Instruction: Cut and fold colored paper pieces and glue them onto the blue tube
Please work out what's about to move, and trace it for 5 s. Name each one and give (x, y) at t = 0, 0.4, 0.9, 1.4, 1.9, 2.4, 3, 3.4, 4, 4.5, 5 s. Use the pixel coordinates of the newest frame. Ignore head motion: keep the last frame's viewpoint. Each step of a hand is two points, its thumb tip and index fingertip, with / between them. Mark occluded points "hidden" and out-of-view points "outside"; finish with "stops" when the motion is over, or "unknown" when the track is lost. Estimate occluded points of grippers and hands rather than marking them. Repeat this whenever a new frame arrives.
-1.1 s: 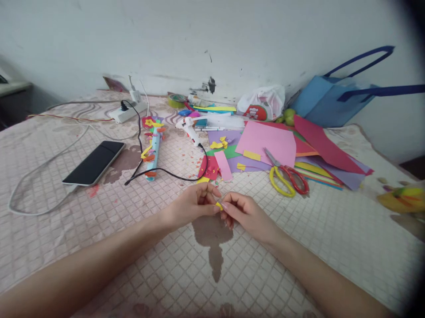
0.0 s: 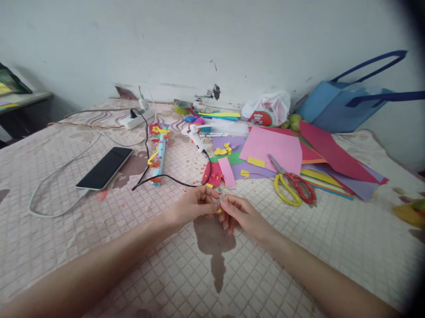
small yellow paper piece: (219, 210) (219, 207) (220, 208) (219, 210) (230, 206) (229, 198) (226, 202) (226, 199) (223, 202) stops
left hand: (223, 208)/(220, 199) (221, 210)/(221, 202) (222, 213)/(221, 203) (223, 211)/(220, 202) (233, 206)/(229, 198) (231, 202)/(229, 193) (230, 207)/(227, 197) (227, 209)/(225, 195) (224, 199)/(222, 195) (225, 200)/(223, 195) (228, 206)/(227, 201)
right hand: (222, 201)/(221, 214) (223, 205)/(224, 213) (221, 208)/(225, 213) (222, 206)/(224, 214) (169, 287)/(144, 273) (234, 191)/(231, 194) (230, 201)/(232, 206) (233, 202)/(231, 203) (232, 207)/(225, 204) (231, 206)/(224, 208) (230, 205)/(228, 207)

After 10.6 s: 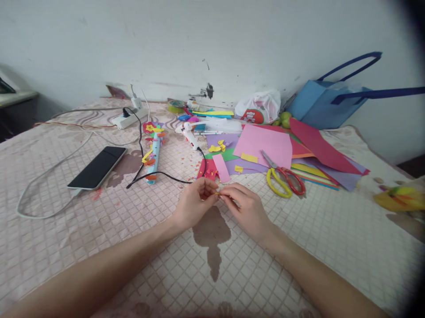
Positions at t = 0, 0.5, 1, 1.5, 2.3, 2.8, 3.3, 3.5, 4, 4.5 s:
right hand: (224, 197)/(217, 196) (226, 195)/(218, 194) (225, 196)/(218, 193) (224, 196)/(222, 194) (229, 195)/(220, 194) (227, 196)/(219, 195) (226, 197)/(221, 200) (225, 197)/(223, 203) stops

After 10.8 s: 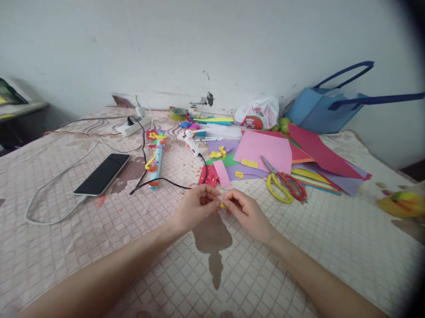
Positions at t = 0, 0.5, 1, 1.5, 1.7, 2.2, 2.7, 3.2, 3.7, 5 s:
small yellow paper piece: (222, 205) (220, 200) (221, 198) (222, 201) (222, 199) (222, 201) (221, 199) (224, 205) (221, 199) (171, 167)
left hand: (223, 204)/(220, 197) (220, 198)/(216, 193) (220, 197)/(216, 192) (220, 200)/(221, 193) (218, 200)/(219, 193) (219, 200)/(221, 195) (218, 200)/(218, 193) (221, 208)/(225, 199) (222, 198)/(217, 193) (171, 167)/(168, 166)
right hand: (226, 202)/(225, 208) (227, 201)/(224, 196) (224, 202)/(221, 199) (225, 198)/(224, 203) (227, 199)/(223, 198) (227, 200)/(225, 204) (229, 201)/(222, 199) (228, 205)/(228, 213) (226, 195)/(225, 205) (223, 202)/(224, 213)

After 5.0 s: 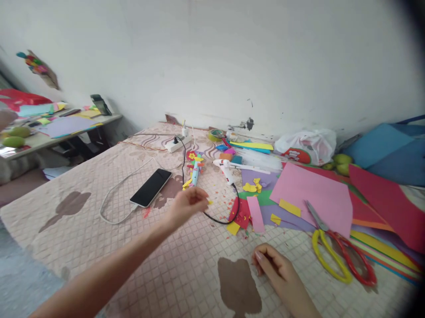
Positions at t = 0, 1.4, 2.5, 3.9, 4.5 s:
small yellow paper piece: (210, 202) (193, 175) stops
white hot glue gun: (226, 170) (226, 170) (224, 166) (213, 173) (212, 173)
left hand: (211, 204)/(207, 200) (192, 178)/(192, 174) (193, 175)/(193, 167) stops

